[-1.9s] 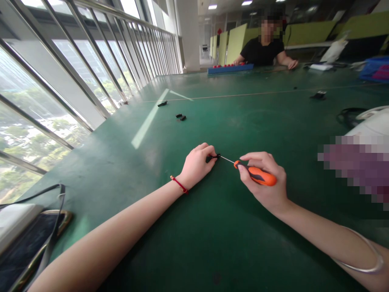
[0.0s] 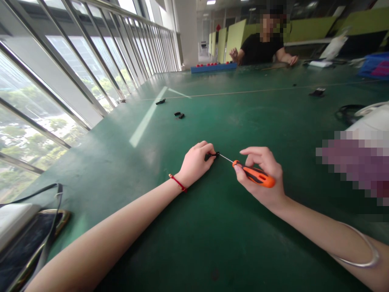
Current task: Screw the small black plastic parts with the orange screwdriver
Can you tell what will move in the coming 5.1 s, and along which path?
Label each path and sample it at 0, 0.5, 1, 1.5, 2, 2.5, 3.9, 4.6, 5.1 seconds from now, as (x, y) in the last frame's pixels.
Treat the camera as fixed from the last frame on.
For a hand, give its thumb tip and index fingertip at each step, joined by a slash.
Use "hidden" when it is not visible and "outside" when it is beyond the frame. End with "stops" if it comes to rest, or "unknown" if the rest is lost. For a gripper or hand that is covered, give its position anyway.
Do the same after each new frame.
orange and black screwdriver: (249, 172) (251, 167) (242, 162) (239, 162) (239, 163) (242, 160) (240, 161) stops
small black plastic part: (213, 155) (213, 155) (213, 154) (226, 161) (226, 161) (219, 159) (105, 163) stops
left hand: (213, 157)/(214, 158) (214, 157)/(215, 157) (215, 155)/(215, 154) (224, 163)/(224, 162) (225, 164)/(223, 163) (217, 163)/(217, 163) (101, 167)/(98, 167) (105, 167)/(102, 165) (106, 166)/(102, 165)
right hand: (236, 167)/(239, 158) (240, 163)/(240, 165) (233, 164)/(232, 161) (229, 166)/(227, 161) (230, 165)/(228, 163) (233, 162)/(232, 158) (233, 167)/(230, 162) stops

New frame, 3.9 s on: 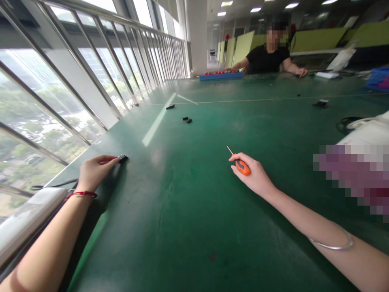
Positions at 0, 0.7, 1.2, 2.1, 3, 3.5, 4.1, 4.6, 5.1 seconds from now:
orange and black screwdriver: (239, 163) (239, 164) (240, 164) (239, 165) (242, 164) (243, 163) (246, 164) (253, 168) (251, 167)
small black plastic part: (122, 158) (123, 159) (123, 158) (124, 158) (125, 159) (166, 153) (215, 157) stops
left hand: (120, 161)/(117, 161) (123, 162)/(120, 160) (124, 161)/(120, 160) (123, 160)/(120, 159) (124, 160)/(121, 159) (167, 156)/(165, 154) (217, 159)/(220, 158) stops
right hand: (234, 168)/(231, 164) (234, 169)/(231, 165) (234, 170)/(230, 165) (234, 170)/(230, 165) (231, 165)/(231, 165) (237, 165)/(233, 161) (239, 163)/(239, 160) (244, 164)/(245, 167) (243, 163)/(244, 166)

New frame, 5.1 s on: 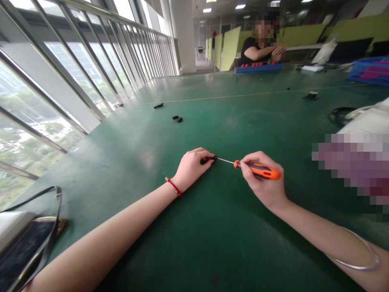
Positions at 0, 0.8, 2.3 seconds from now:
orange and black screwdriver: (252, 168) (251, 166) (250, 159)
right hand: (242, 164)/(244, 167) (240, 167)/(250, 153) (235, 151)/(244, 159)

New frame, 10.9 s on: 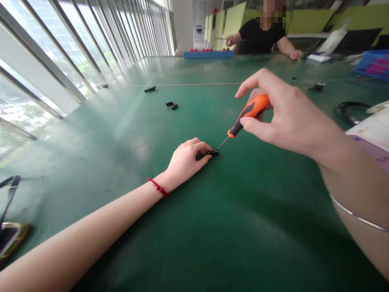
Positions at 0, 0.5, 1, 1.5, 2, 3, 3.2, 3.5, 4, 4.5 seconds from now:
orange and black screwdriver: (243, 120) (244, 123) (242, 118) (243, 119) (244, 123) (238, 126) (238, 127) (243, 121) stops
right hand: (238, 120)/(237, 106) (235, 111)/(239, 114) (236, 117)/(237, 109) (238, 118)/(237, 107) (236, 117)/(241, 116) (233, 130)/(231, 117) (234, 128)/(235, 120) (239, 121)/(244, 115) stops

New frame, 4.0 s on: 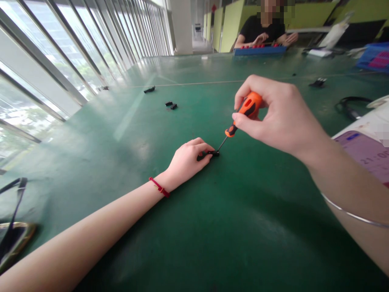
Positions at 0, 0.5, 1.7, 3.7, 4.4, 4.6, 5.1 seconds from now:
orange and black screwdriver: (240, 119) (241, 118) (244, 122) hidden hidden hidden (260, 133)
right hand: (235, 119)/(240, 113) (237, 118)/(242, 113) (233, 111)/(239, 112) unknown

